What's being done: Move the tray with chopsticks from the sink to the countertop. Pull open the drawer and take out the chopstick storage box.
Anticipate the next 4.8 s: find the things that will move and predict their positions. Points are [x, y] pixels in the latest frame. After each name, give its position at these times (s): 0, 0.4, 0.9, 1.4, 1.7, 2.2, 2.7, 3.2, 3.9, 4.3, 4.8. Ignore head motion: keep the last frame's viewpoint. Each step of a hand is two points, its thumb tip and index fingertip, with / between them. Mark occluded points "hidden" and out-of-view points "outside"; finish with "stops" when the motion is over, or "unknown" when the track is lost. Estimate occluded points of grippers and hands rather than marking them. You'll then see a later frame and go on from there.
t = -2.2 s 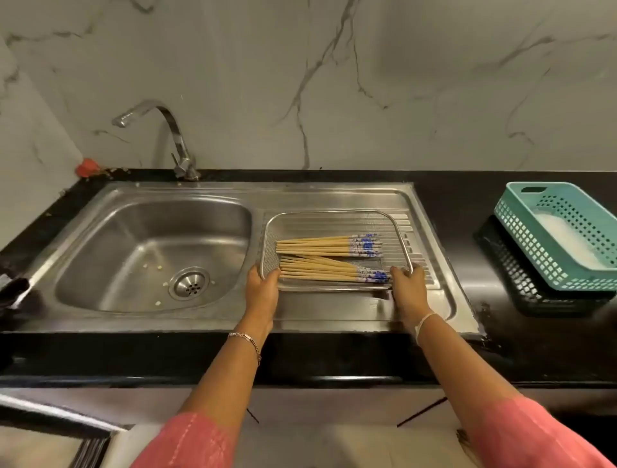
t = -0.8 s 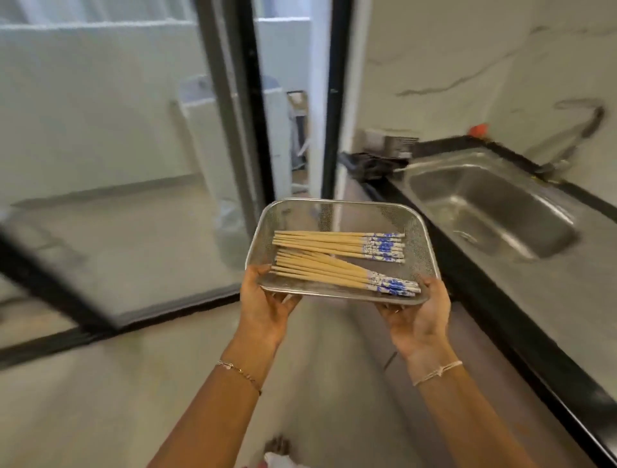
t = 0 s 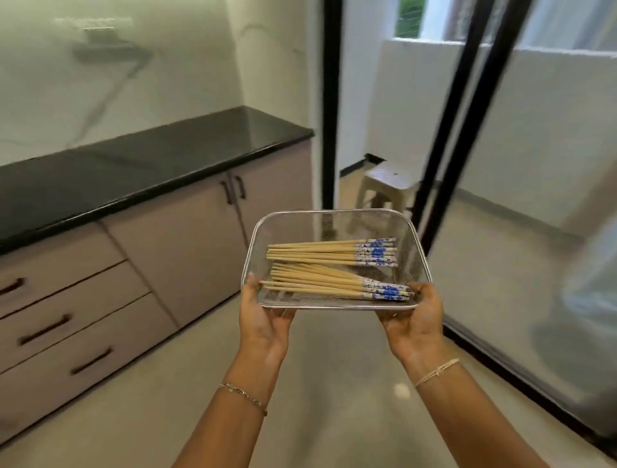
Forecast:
metal mesh tray: [335, 260] [147, 257] outside outside outside outside outside stops
kitchen drawer with black handle: [39, 270] [39, 270] [39, 270] [39, 270] [39, 270] [39, 270] [39, 270] outside [27, 302] [26, 307] [60, 329]
bunch of blue-patterned wooden chopsticks: [337, 284] [147, 279] [3, 268] outside outside outside outside stops
bunch of blue-patterned wooden chopsticks: [333, 253] [136, 252] outside outside outside outside outside stops
left hand: [257, 275]/[277, 269] [30, 313]/[60, 292] outside outside outside outside outside outside outside outside outside
right hand: [406, 284]/[394, 272] [204, 250]/[193, 247] [60, 218]/[47, 222] outside outside outside outside outside [1, 311]/[0, 304] outside outside

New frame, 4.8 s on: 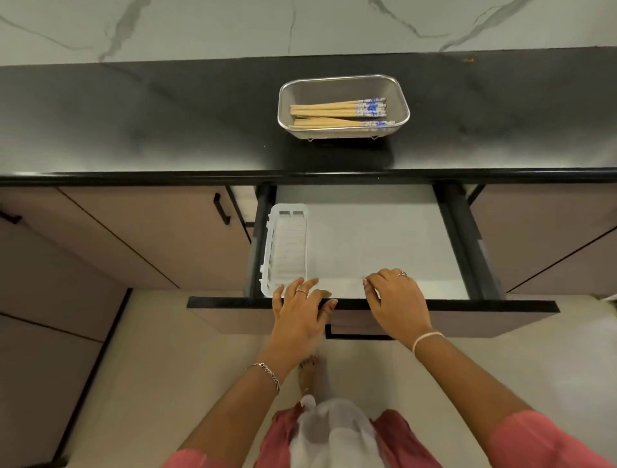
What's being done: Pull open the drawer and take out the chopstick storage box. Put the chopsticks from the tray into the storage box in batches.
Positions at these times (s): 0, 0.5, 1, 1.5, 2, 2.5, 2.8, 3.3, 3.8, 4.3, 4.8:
bunch of blue-patterned wooden chopsticks: [342, 124] [342, 124] [342, 124] [336, 121] [331, 121] [334, 109] [339, 79] [329, 164] [312, 245] [308, 256] [296, 261]
left hand: [331, 296]/[330, 292] [331, 290]/[328, 279] [330, 150]/[329, 133] [324, 122]/[324, 114] [323, 127]/[323, 116] [326, 113]/[322, 110] [338, 81]/[332, 85] [320, 175]/[331, 181] [320, 258]/[324, 261] [310, 263]/[316, 269] [297, 261]/[301, 265]
right hand: [368, 282]/[370, 288] [370, 283]/[370, 291] [362, 127]/[364, 133] [347, 130]/[346, 116] [346, 131]/[338, 116] [346, 100]/[338, 100] [347, 83]/[338, 76] [331, 156]/[317, 152] [343, 215]/[317, 184] [317, 195]/[314, 190] [299, 201]/[297, 198]

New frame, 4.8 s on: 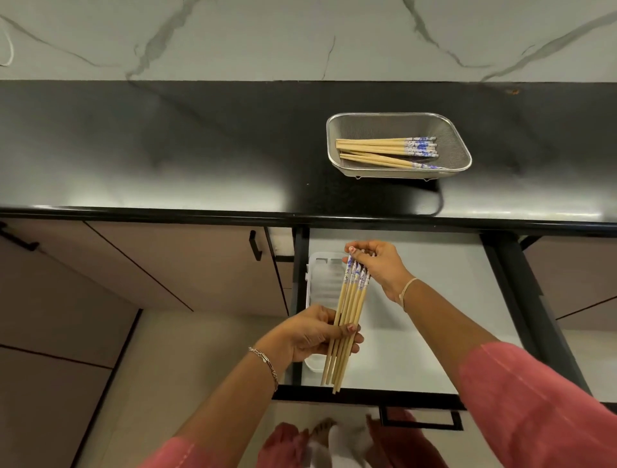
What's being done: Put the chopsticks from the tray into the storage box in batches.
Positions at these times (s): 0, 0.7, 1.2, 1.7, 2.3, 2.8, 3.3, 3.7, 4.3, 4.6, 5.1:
bunch of blue-patterned wooden chopsticks: [348, 318] [330, 315] [335, 321] [335, 320] [336, 320] [332, 307] stops
bunch of blue-patterned wooden chopsticks: [389, 161] [389, 161] [389, 161] [389, 161] [389, 161] [389, 161] [391, 160] [387, 160] [400, 137] [411, 126] [351, 238]
left hand: [359, 329]/[360, 331] [340, 317]/[338, 319] [346, 317]/[337, 322] [332, 325]/[326, 318] [333, 318]/[328, 308] [368, 176]/[370, 174] [374, 160]/[374, 149] [376, 158]/[374, 149] [389, 150]/[386, 129] [404, 126]/[391, 137] [369, 229]/[374, 242]
right hand: [352, 252]/[348, 247] [347, 310]/[349, 295] [348, 315]/[347, 296] [346, 314]/[349, 297] [350, 305]/[358, 293] [408, 177]/[403, 174] [408, 169]/[408, 161] [406, 170]/[401, 164] [434, 141]/[420, 139] [433, 125]/[419, 116] [366, 213]/[352, 207]

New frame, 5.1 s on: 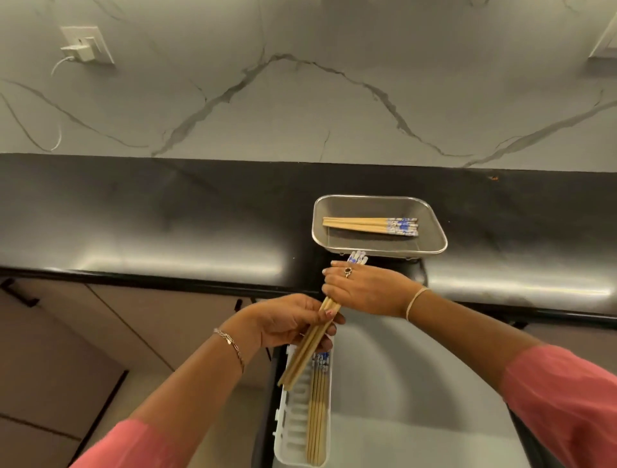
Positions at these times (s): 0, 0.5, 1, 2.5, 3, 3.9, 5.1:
bunch of blue-patterned wooden chopsticks: [323, 318] [304, 383] [308, 396] [303, 390] [310, 395] [304, 389] [303, 377]
left hand: [335, 314]/[344, 326] [314, 381]/[321, 388] [321, 390]/[324, 396] [308, 392]/[298, 394] [305, 394]/[301, 395] [309, 407]/[314, 373] [318, 367]/[322, 362]
right hand: [340, 293]/[327, 287] [326, 361]/[302, 345] [310, 352]/[302, 359] [324, 405]/[331, 389] [324, 406]/[331, 390] [325, 407]/[332, 392] [338, 363]/[342, 353]

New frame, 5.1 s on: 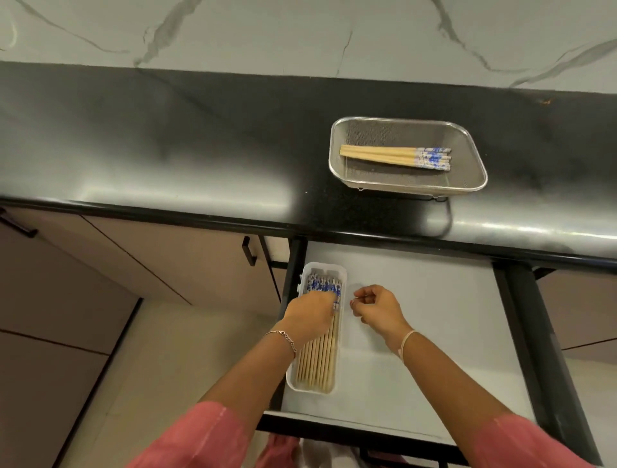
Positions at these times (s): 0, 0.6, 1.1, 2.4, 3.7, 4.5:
bunch of blue-patterned wooden chopsticks: [395, 156] [395, 156] [390, 153] [400, 142] [342, 329] [346, 340]
left hand: [331, 306]/[334, 301] [376, 164]/[382, 145] [372, 169]/[373, 147] [399, 136]/[395, 146] [348, 344]/[354, 342] [357, 353]/[360, 353]
right hand: [352, 303]/[355, 294] [407, 168]/[411, 159] [407, 168]/[402, 145] [411, 149]/[402, 137] [377, 272]/[369, 263] [349, 271]/[341, 267]

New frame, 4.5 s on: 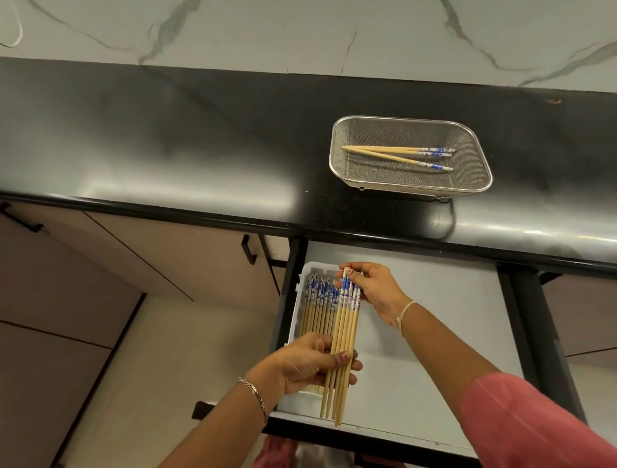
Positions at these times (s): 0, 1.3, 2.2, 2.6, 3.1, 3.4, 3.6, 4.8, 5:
bunch of blue-patterned wooden chopsticks: [342, 343] [323, 330] [321, 330] [318, 327] [320, 331] [337, 264] stops
left hand: [353, 356]/[357, 356] [331, 336]/[323, 334] [321, 344]/[317, 338] [326, 344]/[328, 311] [327, 343]/[330, 303] [334, 281]/[334, 257] [343, 242]/[348, 220] [386, 163]/[390, 151] [388, 165]/[390, 151]
right hand: [348, 272]/[340, 268] [337, 348]/[342, 325] [334, 352]/[339, 328] [333, 353]/[339, 327] [334, 350]/[342, 326] [354, 303]/[359, 294] [384, 254]/[383, 258] [415, 160]/[412, 147] [418, 152]/[413, 145]

